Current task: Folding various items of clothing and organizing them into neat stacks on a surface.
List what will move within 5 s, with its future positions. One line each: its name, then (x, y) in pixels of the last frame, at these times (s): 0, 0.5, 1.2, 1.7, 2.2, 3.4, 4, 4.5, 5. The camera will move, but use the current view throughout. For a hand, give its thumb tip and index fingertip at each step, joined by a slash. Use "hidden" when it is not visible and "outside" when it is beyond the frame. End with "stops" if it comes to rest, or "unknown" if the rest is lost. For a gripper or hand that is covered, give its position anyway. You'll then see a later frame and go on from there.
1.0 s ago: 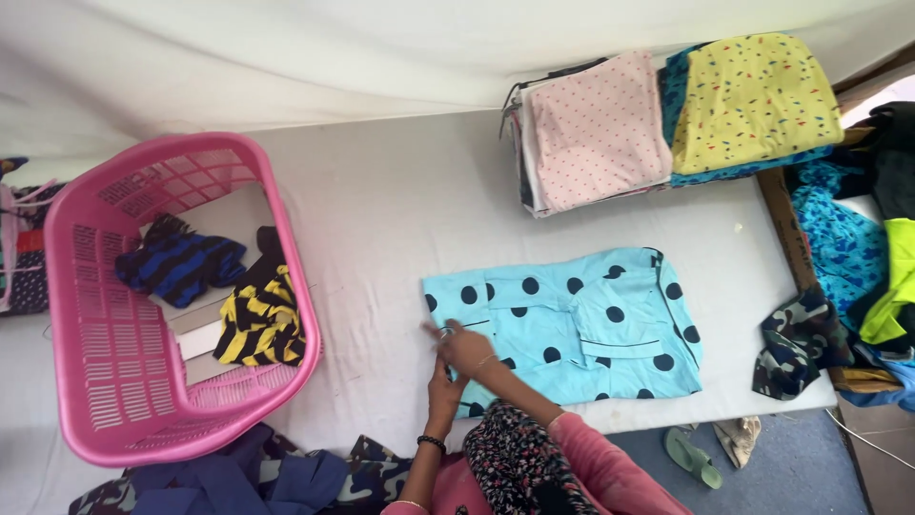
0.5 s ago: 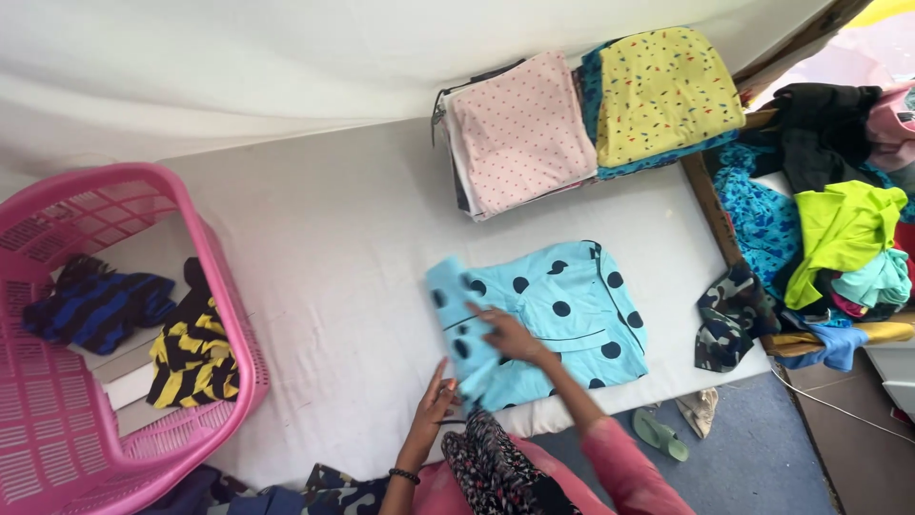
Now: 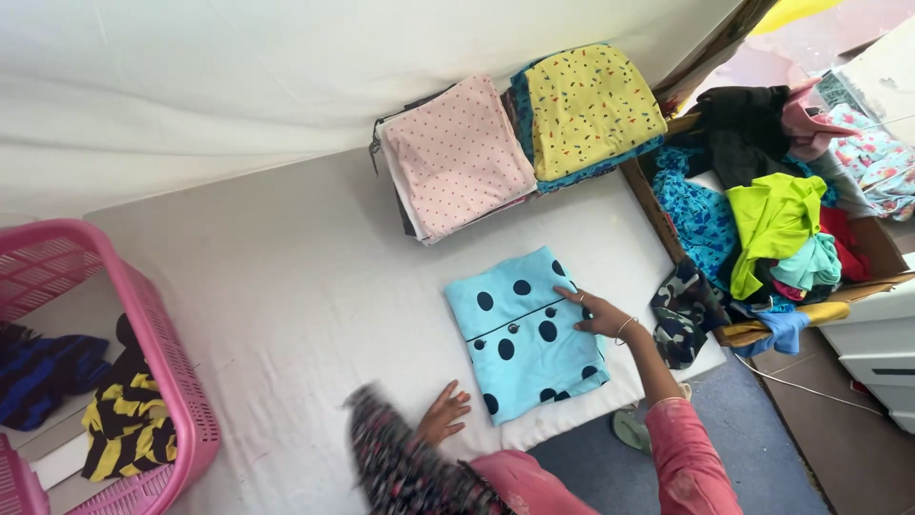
light blue polka dot shirt: (525, 335) (525, 331) (459, 308) (452, 372) (437, 365) (440, 363) (361, 329) (223, 278) (223, 278)
left hand: (454, 402)/(455, 379) (498, 339)/(495, 339) (511, 369)/(534, 356) (410, 436)/(380, 428) (370, 343)/(357, 346) (390, 364)/(363, 365) (316, 341)/(305, 320) (192, 371)/(111, 352) unknown
right hand: (575, 331)/(553, 286) (569, 326)/(566, 295) (517, 332)/(489, 339) (529, 395)/(518, 389) (496, 313)/(498, 317) (488, 343)/(514, 325) (400, 303)/(391, 282) (334, 280)/(345, 250) (387, 313)/(380, 308)

